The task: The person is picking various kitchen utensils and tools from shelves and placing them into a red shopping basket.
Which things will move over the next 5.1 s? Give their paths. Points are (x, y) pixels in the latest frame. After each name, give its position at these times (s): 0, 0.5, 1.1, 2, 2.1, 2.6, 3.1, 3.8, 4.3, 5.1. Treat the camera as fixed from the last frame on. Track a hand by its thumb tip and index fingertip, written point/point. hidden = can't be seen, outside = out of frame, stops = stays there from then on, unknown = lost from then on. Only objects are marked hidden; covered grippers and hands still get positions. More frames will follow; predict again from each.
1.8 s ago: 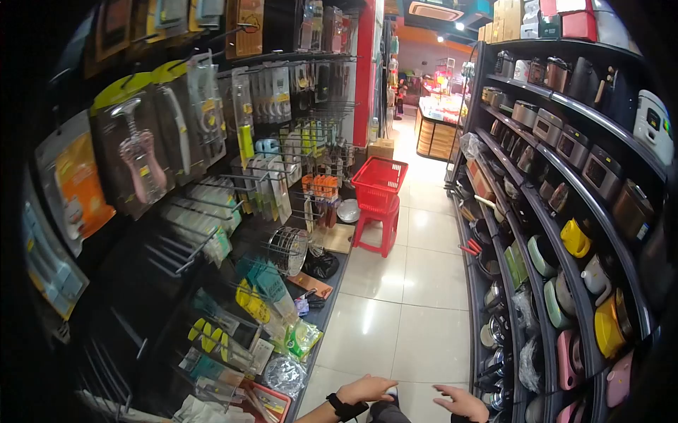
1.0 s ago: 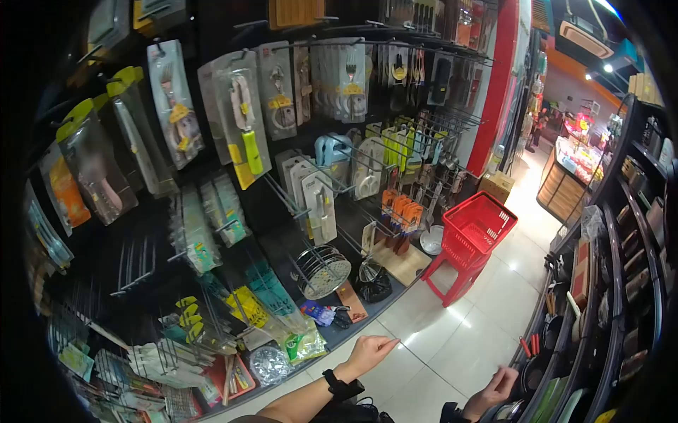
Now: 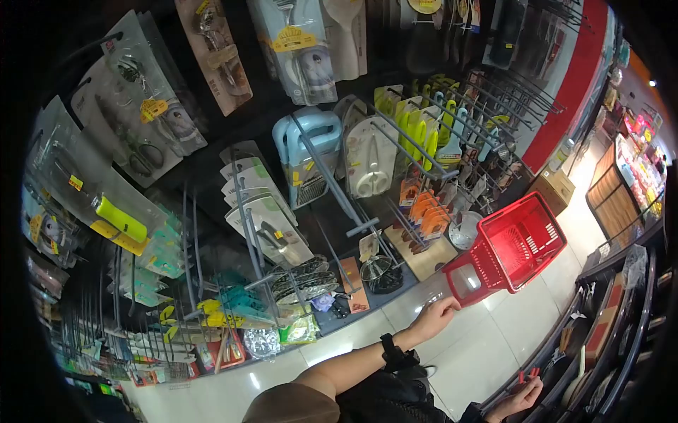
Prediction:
red shopping basket: (521, 242) (521, 242) (521, 242) (522, 243) (521, 240) (516, 237) (521, 233) (523, 227) (518, 233) (519, 236)
left hand: (453, 309)/(458, 306) (514, 290)/(512, 286) (532, 269)/(527, 264) (495, 262)/(485, 264) (498, 261)/(484, 267) (501, 257)/(492, 264) (494, 260)/(486, 266) (505, 249)/(495, 246) (491, 227)/(487, 232) (438, 133)/(399, 122)
right hand: (535, 378)/(534, 370) (585, 319)/(578, 318) (586, 303)/(586, 297) (565, 252)/(566, 242) (561, 249)/(566, 235) (549, 252)/(561, 239) (558, 227)/(557, 216) (568, 229)/(574, 216) (555, 243)/(558, 230) (538, 269)/(535, 261)

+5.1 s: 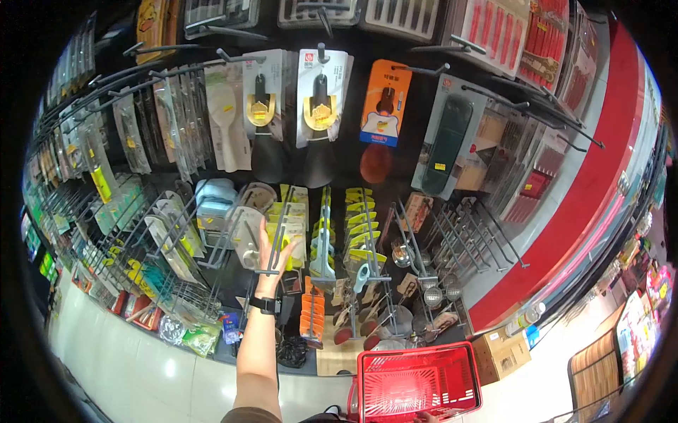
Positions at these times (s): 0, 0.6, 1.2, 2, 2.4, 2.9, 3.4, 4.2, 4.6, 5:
lime-handled grater on white card: (290, 247) (285, 247) (289, 240) (288, 266) (290, 294) (295, 328) (426, 379) (448, 377) (451, 370) (456, 370)
left hand: (295, 241)/(264, 218) (295, 236)/(271, 204) (294, 231)/(285, 215) (277, 233)/(280, 228) (268, 260)/(271, 253) (274, 294)/(279, 289) (441, 367)/(445, 363) (397, 381)/(398, 375) (387, 385)/(385, 380) (389, 392)/(386, 386)

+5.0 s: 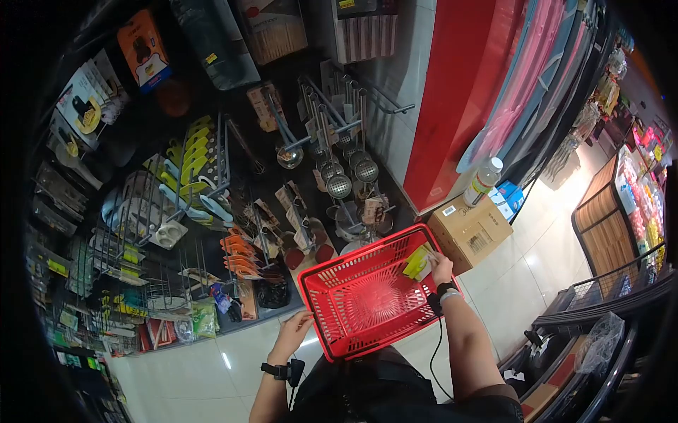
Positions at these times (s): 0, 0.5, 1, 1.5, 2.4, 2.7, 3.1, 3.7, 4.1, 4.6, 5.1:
bunch of steel skimmer ladles: (336, 171) (336, 171) (336, 171) (336, 171) (334, 190) (348, 217) (387, 256) (417, 295) (420, 292) (418, 288) (400, 297)
left hand: (313, 321)/(311, 313) (315, 321)/(314, 313) (311, 313)/(310, 306) (289, 333)/(288, 327) (288, 325)/(293, 322) (297, 328)/(302, 326) (301, 332)/(305, 329) (308, 336)/(311, 332) (310, 338)/(312, 335) (308, 338)/(309, 333) (308, 334)/(308, 327)
right hand: (432, 258)/(434, 251) (435, 258)/(449, 243) (381, 196)/(383, 188) (298, 122)/(322, 94) (327, 118)/(325, 122) (339, 140)/(338, 145) (416, 197)/(410, 198) (445, 270)/(443, 273) (445, 269)/(454, 278) (439, 268)/(461, 283) (410, 198)/(423, 193)

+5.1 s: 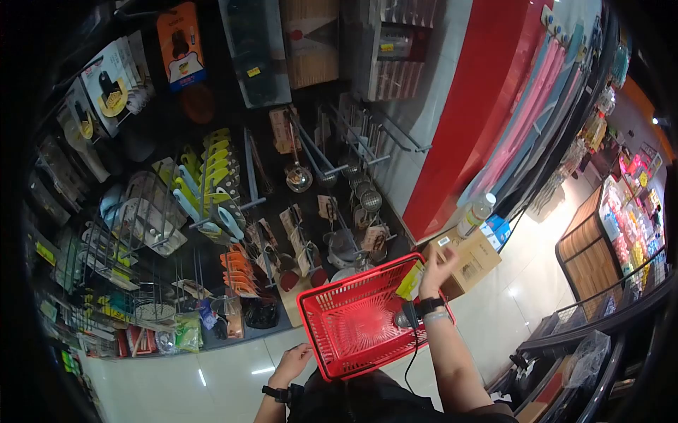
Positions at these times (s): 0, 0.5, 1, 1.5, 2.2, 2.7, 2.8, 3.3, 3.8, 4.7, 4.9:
bunch of steel skimmer ladles: (369, 187) (369, 187) (370, 194) (391, 243) (390, 312) (382, 301) stops
blue-handled tool on green card: (226, 216) (226, 216) (226, 216) (226, 216) (226, 216) (226, 216) (226, 216) (226, 216) (226, 216) (226, 216) (226, 200)
left hand: (310, 355)/(309, 349) (288, 364)/(285, 359) (289, 359)/(287, 355) (294, 359)/(293, 353) (302, 363)/(301, 357) (296, 371)/(294, 366) (297, 372)/(294, 368) (300, 371)/(297, 366) (288, 351)/(286, 345) (228, 198)/(199, 179) (231, 198)/(210, 186)
right hand: (417, 233)/(428, 229) (361, 136)/(363, 127) (378, 133)/(374, 145) (414, 160)/(409, 171) (431, 274)/(426, 275) (414, 275)/(412, 279) (415, 274)/(416, 280) (405, 269)/(423, 283) (412, 266)/(429, 274) (384, 317)/(387, 314) (385, 321)/(388, 318)

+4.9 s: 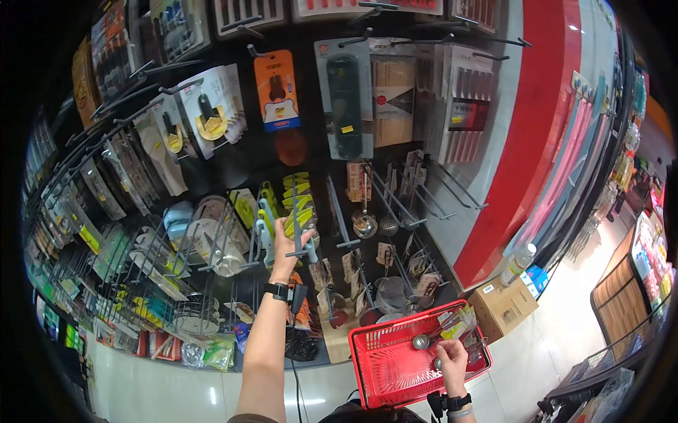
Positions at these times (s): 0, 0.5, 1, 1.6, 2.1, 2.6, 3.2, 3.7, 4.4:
blue-handled tool on green card: (305, 235) (306, 249) (322, 292) (397, 350) (372, 354) (374, 353) (368, 349) stops
left hand: (309, 234)/(288, 221) (295, 239)/(293, 230) (310, 281)/(311, 273) (391, 344)/(393, 341) (362, 352)/(364, 351) (361, 356)/(363, 352) (361, 354)/(357, 346) (280, 329)/(275, 320) (286, 313)/(286, 309)
right hand: (437, 348)/(440, 346) (429, 353)/(431, 351) (429, 352)/(430, 350) (457, 360)/(458, 357) (455, 360)/(457, 358) (448, 357)/(450, 355) (446, 360)/(448, 357) (444, 359)/(446, 356) (431, 364)/(432, 362)

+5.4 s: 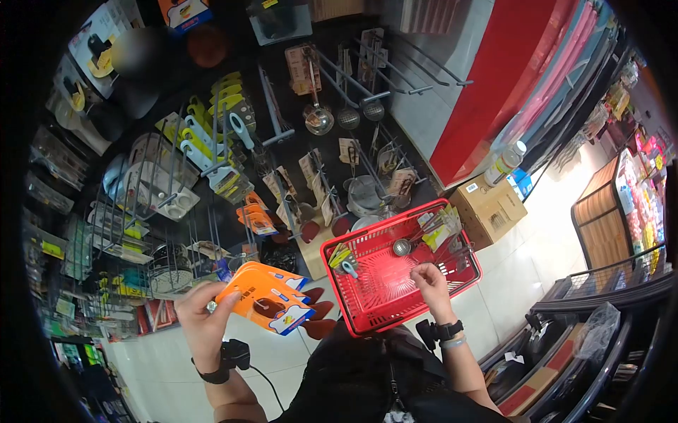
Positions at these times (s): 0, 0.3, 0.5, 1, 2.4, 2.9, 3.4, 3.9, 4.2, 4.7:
bunch of orange-carded wooden spoons: (275, 300) (357, 272) (387, 267) (378, 280) (350, 299) stops
bunch of orange-carded wooden spoons: (257, 219) (257, 219) (257, 219) (257, 219) (257, 219) (261, 229) (279, 270) (266, 294) (305, 283) (384, 297)
left hand: (239, 294)/(232, 289) (346, 266)/(341, 260) (382, 257)/(381, 250) (366, 280)/(363, 275) (241, 223)/(236, 207) (243, 223)/(244, 222) (254, 262)/(253, 258) (233, 295)/(231, 289) (264, 307)/(259, 304) (359, 313)/(358, 307)
right hand: (414, 274)/(415, 271) (432, 273)/(432, 270) (444, 275)/(444, 271) (442, 278)/(442, 275) (380, 301)/(385, 280) (384, 314)/(389, 303) (376, 314)/(379, 305) (378, 313)/(378, 303) (394, 291)/(383, 285) (413, 278)/(391, 285)

